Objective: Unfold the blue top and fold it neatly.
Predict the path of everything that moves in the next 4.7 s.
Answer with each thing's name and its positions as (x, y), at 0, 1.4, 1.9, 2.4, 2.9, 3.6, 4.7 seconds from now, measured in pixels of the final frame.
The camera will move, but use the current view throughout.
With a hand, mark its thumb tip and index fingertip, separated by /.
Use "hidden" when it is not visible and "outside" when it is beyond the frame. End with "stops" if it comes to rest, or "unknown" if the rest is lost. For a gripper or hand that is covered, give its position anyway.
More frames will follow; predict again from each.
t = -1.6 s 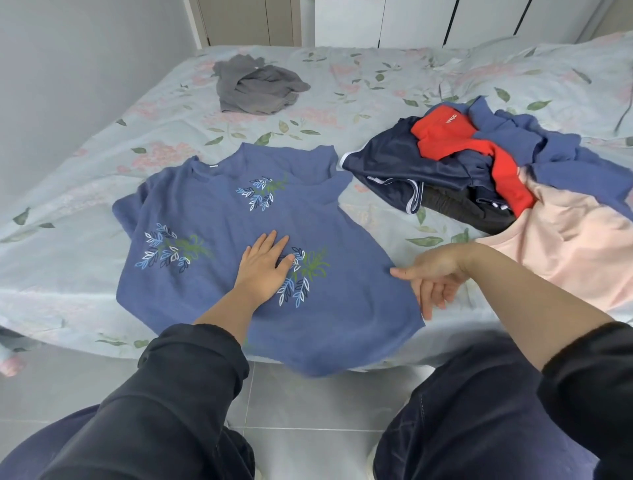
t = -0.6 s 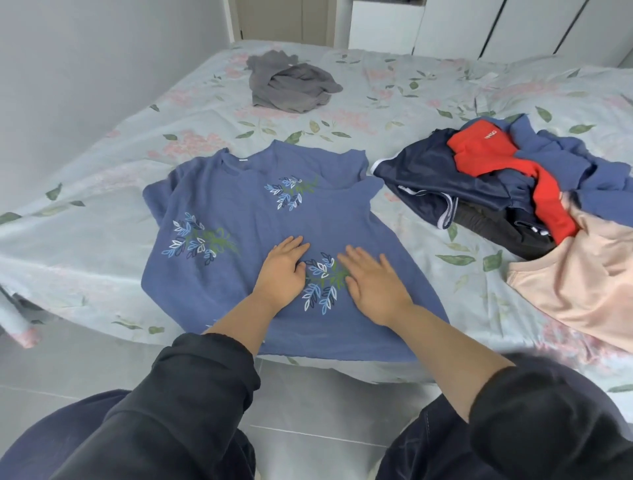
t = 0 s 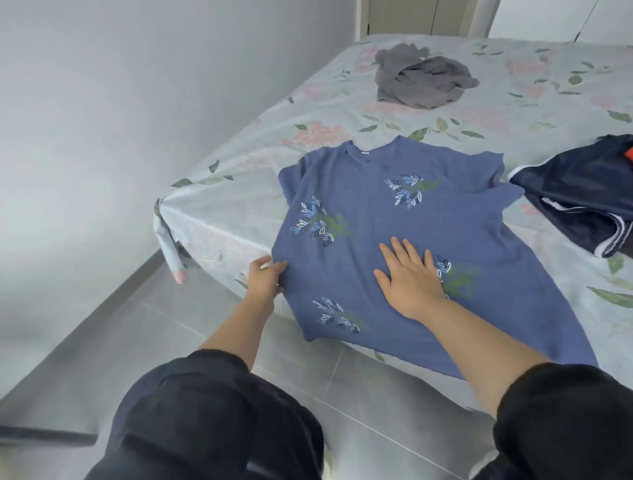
blue embroidered top: (415, 247) (409, 246) (405, 243) (399, 240) (416, 246) (406, 247) (405, 252)
left hand: (286, 266)/(276, 259) (286, 198)/(280, 213) (249, 192)/(247, 202) (266, 183)/(270, 179) (308, 214)/(293, 200) (305, 218)/(303, 224) (330, 220)/(318, 220)
right hand: (377, 267)/(383, 242) (368, 237)/(379, 213) (368, 237)/(378, 214) (368, 236)/(378, 214) (380, 219)/(388, 208) (354, 192)/(347, 194) (375, 213)/(371, 206)

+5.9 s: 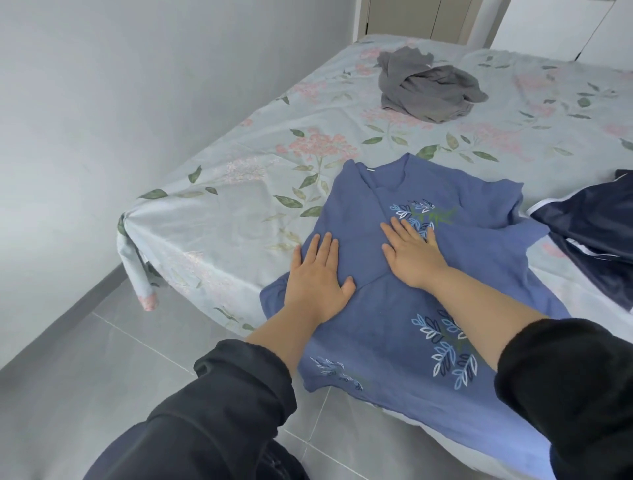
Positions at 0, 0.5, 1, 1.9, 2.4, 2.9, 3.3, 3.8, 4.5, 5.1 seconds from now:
blue embroidered top: (415, 292) (415, 292) (422, 302) (424, 298) (417, 296) (399, 302) (402, 300) (407, 296) (392, 273) (412, 295)
left hand: (350, 273)/(333, 236) (425, 276)/(412, 243) (425, 275)/(418, 243) (424, 271)/(411, 240) (366, 253)/(363, 227) (366, 252)/(355, 222) (365, 256)/(371, 231) (367, 251)/(366, 222) (332, 189)/(332, 190) (346, 194)/(350, 189)
right hand: (385, 243)/(383, 221) (475, 292)/(474, 264) (520, 226)/(525, 239) (533, 233)/(531, 225) (481, 246)/(452, 222) (458, 290)/(431, 258) (489, 275)/(486, 285) (444, 234)/(455, 221) (433, 198)/(433, 201) (468, 204)/(460, 203)

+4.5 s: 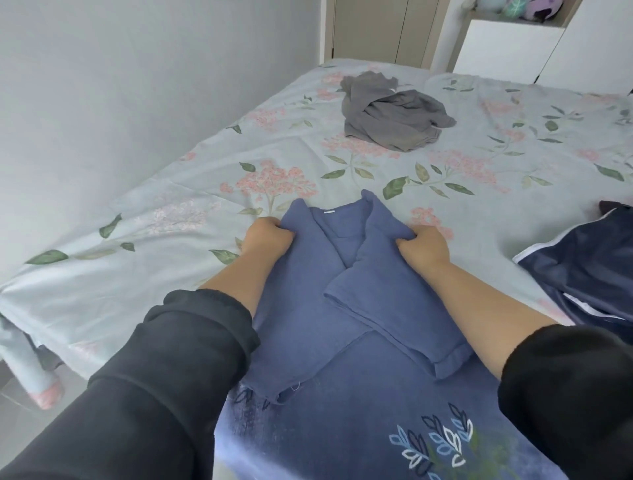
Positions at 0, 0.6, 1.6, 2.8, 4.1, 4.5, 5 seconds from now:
blue embroidered top: (361, 341) (384, 390) (387, 426) (395, 413) (394, 317) (393, 385) (382, 382)
left hand: (285, 236)/(284, 239) (292, 254)/(294, 251) (334, 330)/(334, 289) (294, 271)/(288, 246) (287, 141)/(301, 140) (296, 295)/(314, 279) outside
right hand: (405, 243)/(405, 248) (446, 260)/(436, 260) (385, 350)/(382, 307) (439, 296)/(429, 253) (522, 152)/(499, 149) (546, 315)/(532, 307) (546, 457)/(548, 461)

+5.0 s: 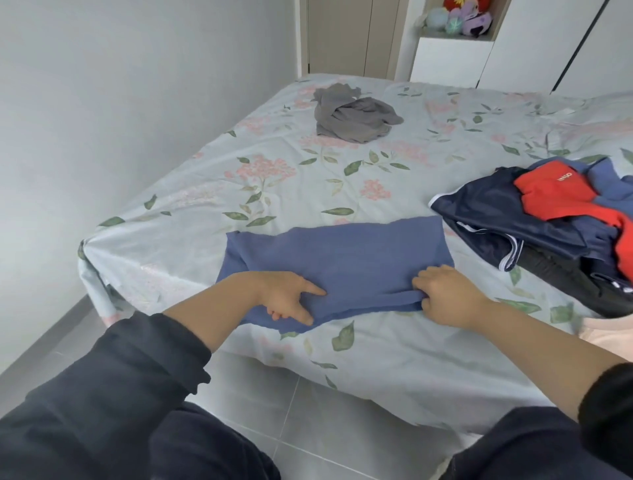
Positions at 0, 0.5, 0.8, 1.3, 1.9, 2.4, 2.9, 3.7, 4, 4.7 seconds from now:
blue embroidered top: (336, 269) (342, 271) (340, 273) (337, 272) (337, 272) (347, 275) (343, 214) (348, 260) (350, 262) (338, 261)
left hand: (312, 317)/(324, 311) (236, 234)/(217, 232) (223, 246)/(215, 239) (326, 268)/(317, 245) (326, 266)/(319, 242) (302, 261)/(295, 241) (266, 196)/(262, 194) (313, 248)/(313, 242) (277, 241)/(261, 225) (247, 242)/(221, 241)
right hand: (427, 297)/(427, 298) (349, 281)/(351, 258) (349, 280)/(351, 256) (415, 264)/(424, 247) (406, 242)/(409, 227) (383, 258)/(382, 239) (426, 183)/(420, 180) (454, 246)/(450, 247) (432, 242)/(434, 244) (401, 226)/(413, 202)

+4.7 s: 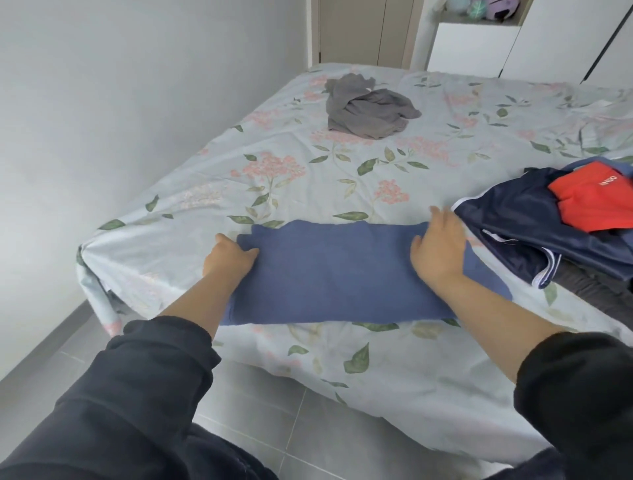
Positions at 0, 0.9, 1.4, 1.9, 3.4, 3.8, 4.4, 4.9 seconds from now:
blue embroidered top: (351, 273) (404, 274) (409, 272) (421, 274) (419, 252) (407, 267) (394, 296) (399, 293)
left hand: (252, 250)/(225, 248) (349, 242)/(362, 227) (391, 278)/(386, 247) (385, 266)/(372, 238) (361, 257)/(380, 265) (339, 201)/(353, 201) (391, 300)/(388, 269) (349, 338)/(375, 304)
right hand: (421, 236)/(436, 208) (442, 245)/(425, 259) (437, 244)/(437, 220) (494, 245)/(494, 238) (480, 272)/(460, 262) (484, 213)/(452, 212) (453, 305)/(457, 309) (405, 357)/(391, 308)

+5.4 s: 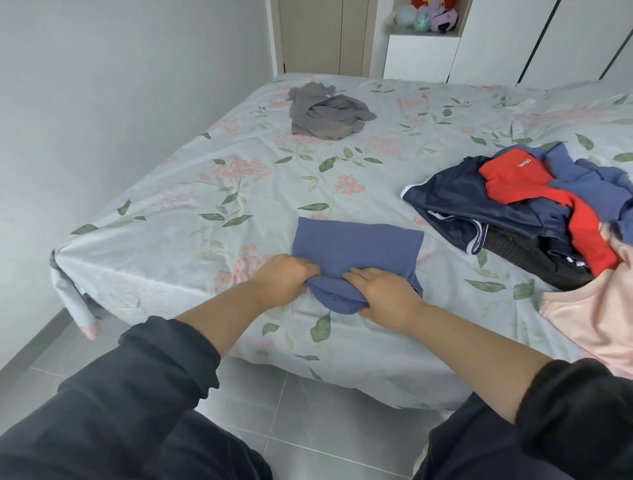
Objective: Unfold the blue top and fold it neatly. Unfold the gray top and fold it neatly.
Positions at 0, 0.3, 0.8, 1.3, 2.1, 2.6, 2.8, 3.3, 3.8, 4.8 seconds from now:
blue embroidered top: (356, 262) (318, 233) (188, 155) (163, 215) (169, 218) stops
left hand: (301, 275)/(309, 279) (261, 216)/(271, 217) (98, 125)/(111, 121) (111, 239)/(115, 217) (200, 228)/(194, 212) (138, 98)/(132, 60) (88, 6)/outside outside outside outside
right hand: (360, 299)/(347, 278) (353, 221)/(344, 225) (211, 117)/(206, 117) (185, 239)/(180, 211) (210, 228)/(215, 209) (183, 82)/(201, 71) outside outside outside outside

